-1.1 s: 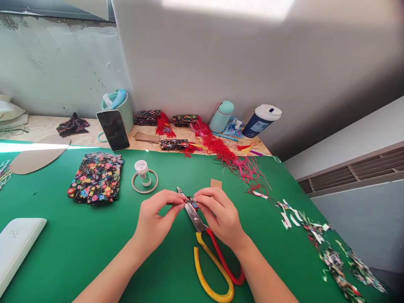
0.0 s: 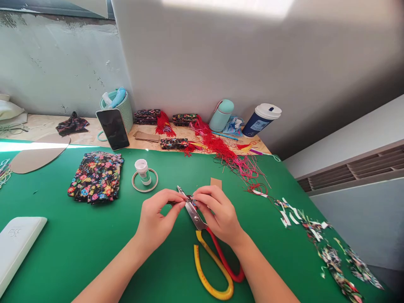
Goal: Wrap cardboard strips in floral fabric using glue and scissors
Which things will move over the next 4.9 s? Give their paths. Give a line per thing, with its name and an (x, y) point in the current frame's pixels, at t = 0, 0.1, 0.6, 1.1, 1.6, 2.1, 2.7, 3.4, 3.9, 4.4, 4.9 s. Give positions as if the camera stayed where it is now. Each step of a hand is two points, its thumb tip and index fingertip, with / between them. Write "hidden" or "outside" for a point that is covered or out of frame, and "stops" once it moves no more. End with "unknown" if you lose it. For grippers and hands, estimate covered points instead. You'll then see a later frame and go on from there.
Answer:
floral fabric-wrapped strip with red tassel: (187, 199) (182, 200) (182, 202) (184, 199) (186, 199) (187, 198) (187, 199) (178, 201) (127, 177) (166, 196) (176, 209)
white and green glue stick: (143, 171) (143, 171) (143, 171) (143, 171) (143, 171) (143, 171) (143, 171) (143, 171) (142, 170) (181, 184) (207, 193)
small white glue cap: (146, 181) (146, 181) (146, 181) (146, 181) (146, 181) (146, 181) (146, 181) (146, 181) (145, 178) (162, 189) (183, 202)
left hand: (182, 201)/(187, 203) (182, 202)/(185, 198) (181, 202)/(177, 195) (180, 199)/(173, 191) (177, 198)/(171, 190) (177, 197)/(170, 190) (175, 197)/(172, 188) (187, 198)/(181, 187) (151, 177)/(132, 162) (168, 192)/(171, 182) (184, 207)/(186, 198)
right hand: (199, 200)/(192, 200) (199, 199)/(192, 199) (198, 201)/(190, 200) (199, 198)/(193, 200) (201, 197)/(195, 199) (203, 198)/(196, 198) (203, 199)/(195, 199) (190, 212)/(186, 209) (194, 212)/(192, 198) (186, 207)/(187, 190) (204, 198)/(199, 187)

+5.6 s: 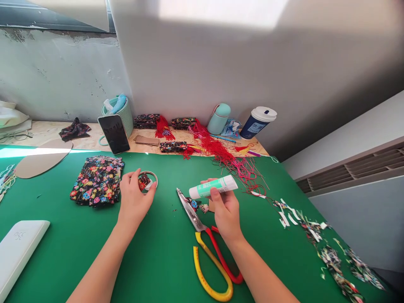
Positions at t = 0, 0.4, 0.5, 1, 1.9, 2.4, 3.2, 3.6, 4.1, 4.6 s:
floral fabric-wrapped strip with red tassel: (142, 182) (168, 201) (170, 200) (172, 206) (176, 206) (175, 207) (175, 209) (175, 210) stops
white and green glue stick: (213, 188) (216, 190) (215, 191) (215, 191) (215, 192) (218, 208) (210, 215) (208, 217) (207, 216) (217, 215)
left hand: (153, 183)/(143, 170) (177, 203)/(174, 179) (183, 201)/(179, 184) (174, 193)/(177, 193) (181, 201)/(183, 190) (185, 199)/(183, 191) (186, 202)/(187, 191) (186, 203)/(187, 192) (185, 204)/(188, 192) (186, 204)/(190, 196)
right hand: (212, 187)/(207, 180) (217, 191)/(208, 184) (217, 192)/(207, 187) (216, 193)/(209, 186) (215, 192)/(206, 186) (205, 207)/(213, 195) (196, 214)/(203, 202) (193, 214)/(199, 202) (193, 215)/(199, 201) (201, 211)/(210, 197)

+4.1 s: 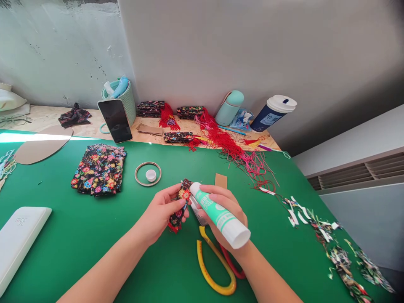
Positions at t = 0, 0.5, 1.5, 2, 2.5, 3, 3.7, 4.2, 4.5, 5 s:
floral fabric-wrapped strip with red tassel: (181, 205) (182, 206) (185, 217) (184, 215) (183, 216) (183, 216) (183, 216) (147, 173) (149, 173) (172, 190)
white and green glue stick: (218, 214) (231, 214) (228, 206) (225, 206) (225, 206) (225, 206) (224, 206) (225, 196) (222, 195) (215, 194)
small white glue cap: (151, 175) (151, 175) (151, 175) (151, 175) (151, 175) (151, 175) (151, 175) (151, 175) (152, 176) (180, 194)
left hand: (192, 198)/(194, 186) (193, 199)/(196, 190) (199, 209)/(203, 201) (196, 204)/(200, 197) (196, 207)/(200, 199) (195, 206)/(201, 199) (196, 204)/(199, 201) (154, 181)/(151, 169) (153, 178)/(150, 176) (176, 197)/(183, 177)
right hand: (199, 210)/(209, 197) (209, 207)/(222, 193) (198, 208)/(204, 202) (198, 203)/(196, 192) (199, 201)/(198, 195) (199, 201)/(198, 194) (198, 201)/(198, 195) (204, 197)/(211, 180) (207, 197)/(211, 189) (205, 199)/(212, 180)

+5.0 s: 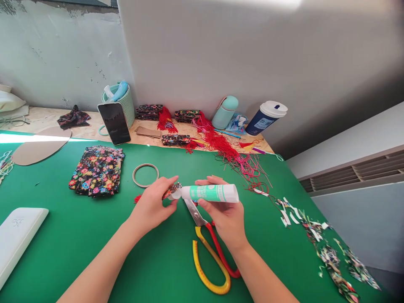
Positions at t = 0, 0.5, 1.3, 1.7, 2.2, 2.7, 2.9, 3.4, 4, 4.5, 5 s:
floral fabric-wrapped strip with red tassel: (169, 191) (171, 193) (139, 178) (120, 167) (175, 209) (180, 217) (181, 217) (186, 212) (185, 211) (183, 206) (181, 204)
white and green glue stick: (210, 194) (202, 194) (145, 167) stops
small white glue cap: (176, 194) (177, 200) (148, 177) stops
left hand: (173, 197)/(180, 178) (179, 205)/(183, 186) (150, 175)/(145, 174) (126, 168)/(129, 157) (171, 186)/(185, 218) (181, 193)/(203, 216) (186, 196)/(203, 217) (195, 202)/(194, 213) (206, 212)/(201, 208) (200, 208)/(194, 208) (192, 205)/(190, 209)
right hand: (200, 199)/(207, 180) (191, 203)/(196, 183) (190, 201)/(194, 182) (195, 197)/(208, 176) (191, 207)/(188, 194) (191, 200)/(189, 200) (193, 198)/(191, 197) (197, 198)/(192, 187) (202, 194)/(192, 195) (194, 201)/(195, 188) (200, 190)/(192, 193)

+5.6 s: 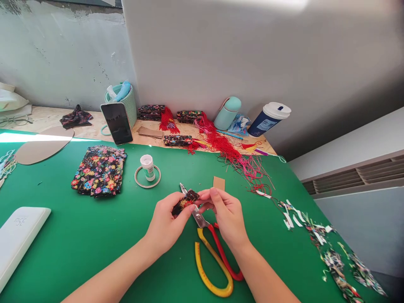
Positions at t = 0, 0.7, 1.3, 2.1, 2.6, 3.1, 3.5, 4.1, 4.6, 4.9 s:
floral fabric-wrapped strip with red tassel: (183, 205) (185, 208) (187, 208) (189, 203) (190, 203) (191, 204) (187, 205) (186, 212) stops
left hand: (194, 203)/(192, 208) (194, 204)/(205, 202) (193, 209)/(202, 195) (195, 208)/(199, 191) (198, 209)/(202, 193) (195, 208)/(200, 195) (191, 198)/(202, 208) (185, 197)/(187, 210) (186, 198)/(185, 212) (186, 196)/(188, 210)
right hand: (212, 187)/(202, 200) (201, 194)/(196, 192) (201, 197)/(196, 191) (194, 206)/(194, 186) (200, 196)/(195, 185) (201, 193)/(195, 186) (198, 195)/(199, 190) (195, 199)/(196, 197) stops

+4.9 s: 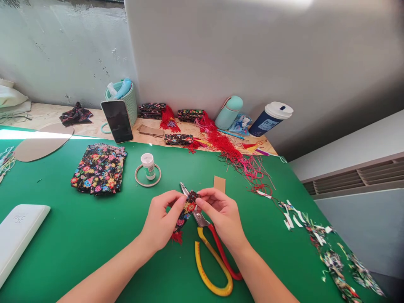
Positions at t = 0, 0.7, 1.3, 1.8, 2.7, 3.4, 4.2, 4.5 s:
floral fabric-wrapped strip with red tassel: (186, 211) (186, 216) (180, 206) (185, 207) hidden (165, 191) (184, 204) (184, 205)
white and green glue stick: (148, 165) (148, 165) (148, 165) (148, 165) (153, 164) (213, 176) (227, 181) (231, 192)
small white glue cap: (151, 175) (151, 175) (151, 175) (151, 175) hidden (171, 189) (168, 182) (168, 182)
left hand: (187, 195)/(189, 210) (193, 198)/(185, 204) (188, 193)/(185, 185) (188, 193)/(185, 188) unknown
right hand: (196, 198)/(198, 196) (198, 200)/(198, 197) (210, 236)/(217, 222) (216, 247)/(215, 237) (149, 177)/(152, 164) (203, 177)/(203, 175) (210, 184)/(214, 176) (202, 195)/(214, 183)

